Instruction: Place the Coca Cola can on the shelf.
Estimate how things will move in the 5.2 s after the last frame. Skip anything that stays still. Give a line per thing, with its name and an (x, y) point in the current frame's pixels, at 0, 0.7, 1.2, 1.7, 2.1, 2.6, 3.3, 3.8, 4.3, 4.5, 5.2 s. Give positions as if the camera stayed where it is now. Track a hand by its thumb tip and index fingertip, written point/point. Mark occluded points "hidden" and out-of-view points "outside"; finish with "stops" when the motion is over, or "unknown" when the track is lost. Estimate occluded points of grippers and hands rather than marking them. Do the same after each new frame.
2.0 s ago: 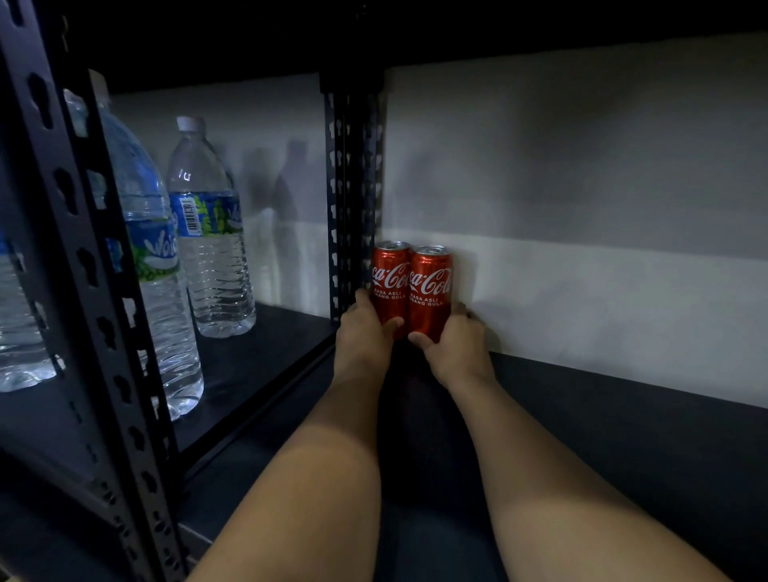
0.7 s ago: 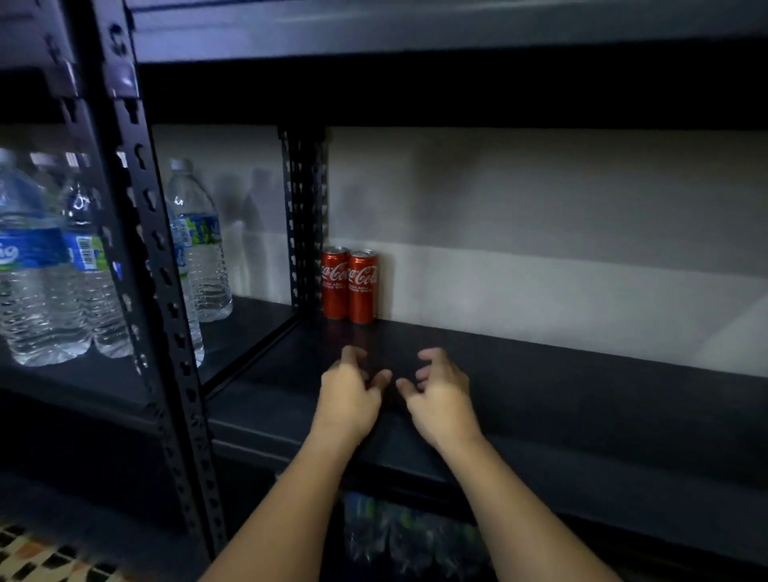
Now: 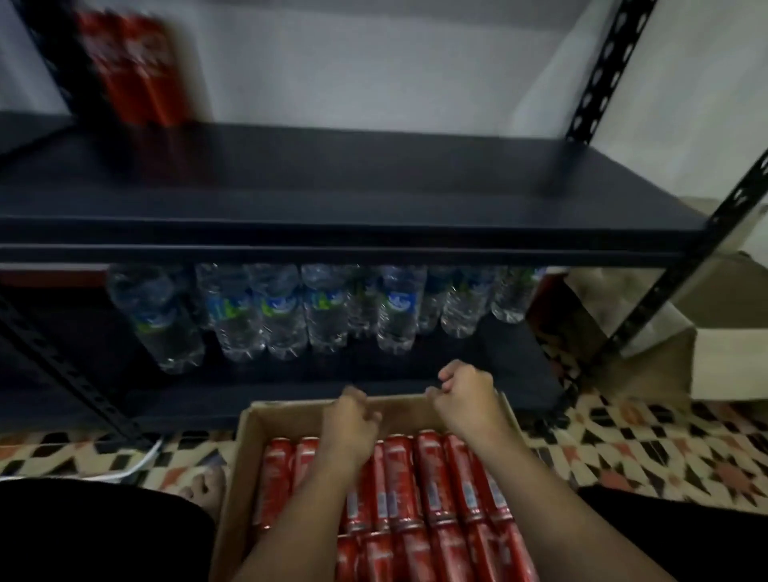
red Coca-Cola can: hidden (403, 474) (408, 432) (383, 294) (309, 115) (301, 106) (304, 111) (306, 110) (307, 108) (309, 110) (317, 109)
red Coca-Cola can: hidden (482, 463) (470, 428) (459, 296) (436, 121) (395, 109) (394, 116) (390, 112) (386, 113) (384, 110) (378, 109)
left hand: (375, 414)/(367, 405) (418, 472)/(386, 431) (422, 449)/(384, 396) (407, 306)/(348, 234) (349, 126)/(260, 27) (336, 114)/(267, 39) (334, 144)/(290, 100) (332, 146)/(287, 97) (333, 142)/(282, 94) (335, 140)/(286, 90) (345, 151)/(297, 105)
right hand: (431, 388)/(438, 380) (474, 446)/(476, 422) (451, 438)/(475, 396) (416, 301)/(474, 243) (381, 110)/(462, 44) (354, 106)/(421, 49) (366, 163)/(417, 109) (363, 162)/(413, 98) (359, 165)/(411, 99) (352, 164)/(412, 96) (350, 167)/(401, 97)

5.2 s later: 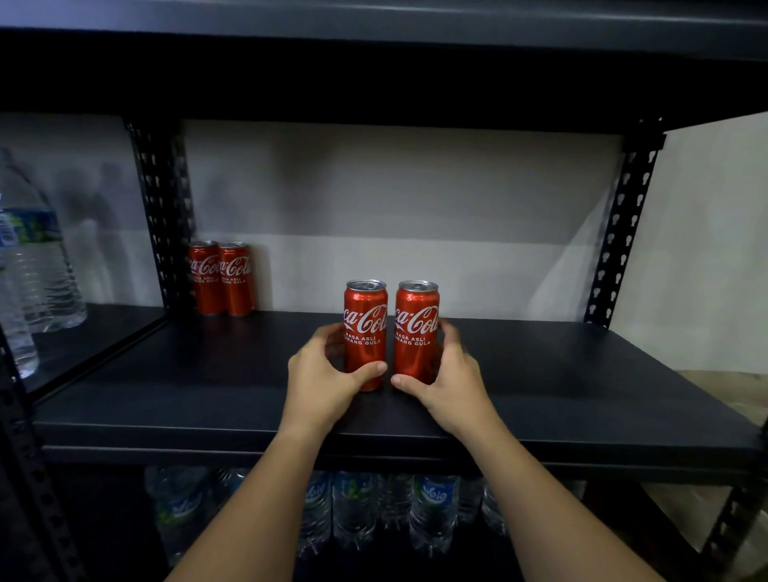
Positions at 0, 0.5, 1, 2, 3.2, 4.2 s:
red Coca-Cola can: (366, 335) (367, 335) (363, 332) (294, 281) stops
red Coca-Cola can: (416, 335) (412, 335) (405, 334) (322, 282) stops
left hand: (387, 366)/(348, 325) (388, 366)/(350, 332) (379, 366)/(347, 332) (303, 306)/(283, 289) (299, 319)/(282, 307) outside
right hand: (391, 378)/(435, 317) (393, 372)/(432, 317) (385, 376)/(416, 330) (310, 313)/(331, 288) (322, 327)/(341, 306) outside

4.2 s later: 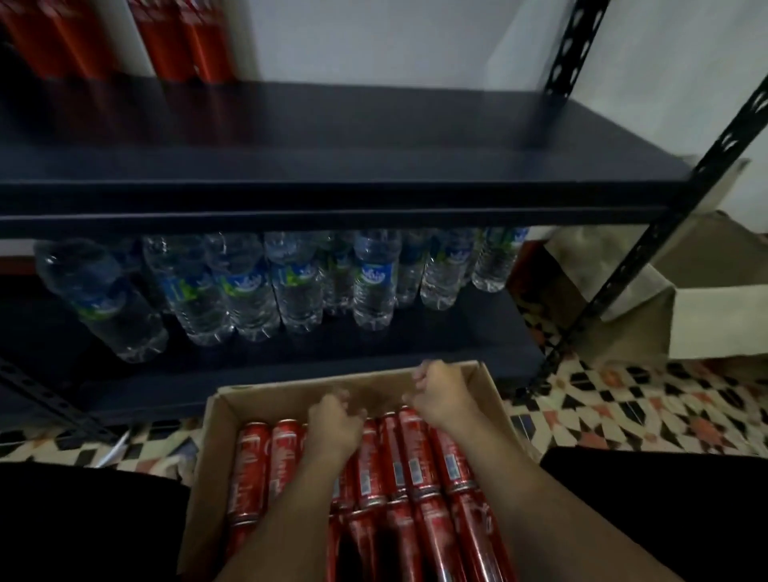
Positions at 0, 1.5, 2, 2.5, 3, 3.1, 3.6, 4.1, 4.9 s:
red Coca-Cola can: hidden (401, 350) (343, 162) (302, 47) (293, 35) (294, 39) (296, 47) stops
red Coca-Cola can: hidden (448, 346) (427, 170) (376, 55) (354, 49) stops
left hand: (364, 412)/(351, 399) (422, 352)/(381, 301) (370, 166)/(317, 63) (327, 38)/outside (314, 45)/outside (314, 43)/outside (318, 80)/(273, 14) (308, 64)/(268, 11) (323, 84)/(277, 38)
right hand: (406, 396)/(412, 381) (431, 346)/(459, 310) (399, 172)/(451, 109) (345, 34)/outside (326, 43)/(378, 4) (327, 45)/(377, 3) (328, 101)/(380, 23) (328, 104)/(376, 24) (317, 97)/(371, 51)

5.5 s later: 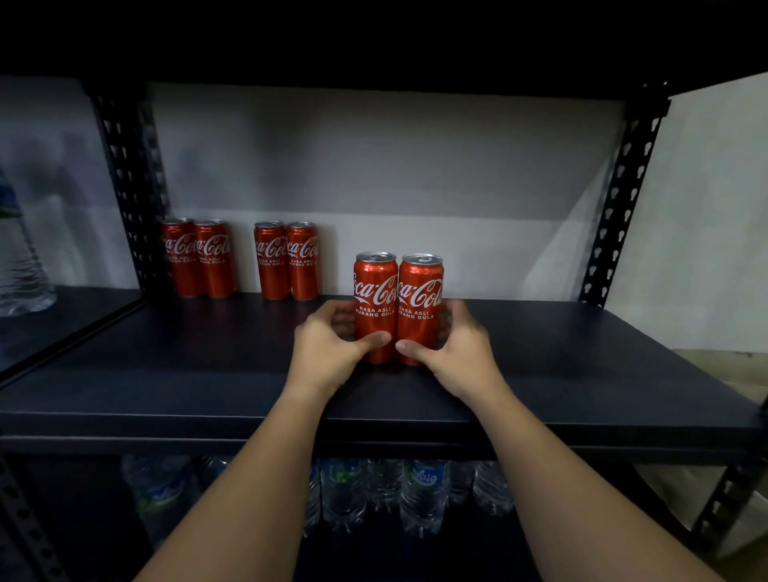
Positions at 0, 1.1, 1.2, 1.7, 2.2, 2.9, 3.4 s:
red Coca-Cola can: (376, 307) (379, 297) (378, 291) (369, 265) stops
red Coca-Cola can: (420, 310) (420, 299) (416, 292) (400, 267) stops
left hand: (390, 336)/(359, 306) (390, 325)/(363, 299) (388, 318)/(365, 294) (380, 289)/(359, 270) (376, 284)/(355, 267) (376, 285)/(355, 268) (377, 325)/(359, 311)
right hand: (395, 345)/(433, 305) (399, 333)/(428, 293) (398, 324)/(425, 288) (387, 296)/(409, 267) (384, 291)/(404, 270) (381, 293)/(408, 262) (393, 326)/(416, 296)

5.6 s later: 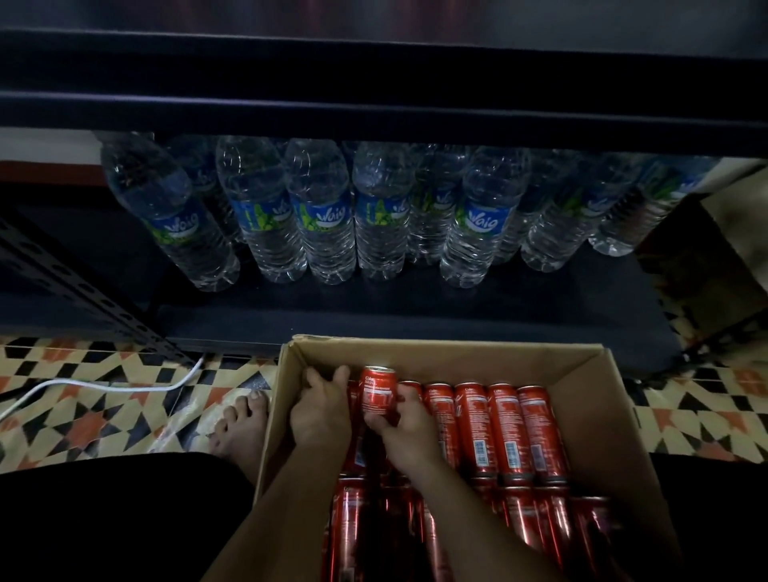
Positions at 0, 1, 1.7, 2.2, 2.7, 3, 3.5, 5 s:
red Coca-Cola can: (348, 426) (543, 139) outside outside outside outside outside outside
red Coca-Cola can: (378, 406) (646, 188) outside outside outside outside outside outside
left hand: (346, 419)/(341, 372) (557, 222)/outside outside outside outside outside outside outside
right hand: (368, 414)/(385, 387) (587, 215)/(647, 117) outside outside outside outside outside outside

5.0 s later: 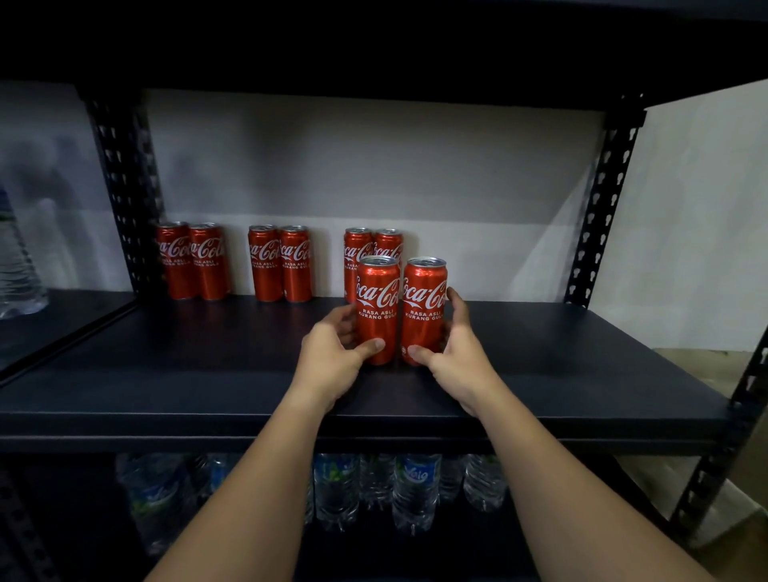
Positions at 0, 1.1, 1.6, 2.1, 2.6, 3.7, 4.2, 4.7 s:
red Coca-Cola can: (378, 310) (427, 291) (440, 275) stops
red Coca-Cola can: (424, 312) (464, 290) (474, 275) stops
left hand: (384, 343)/(359, 304) (435, 313)/(418, 288) (451, 292)/(435, 277) (455, 290)/(437, 275) (457, 291)/(441, 277) (461, 320)/(445, 308) (504, 470)/(494, 465) outside
right hand: (405, 348)/(446, 287) (450, 316)/(472, 281) (467, 298)/(486, 268) (468, 296)/(494, 265) (468, 295)/(501, 263) (478, 329)/(489, 303) (526, 483)/(535, 452) outside

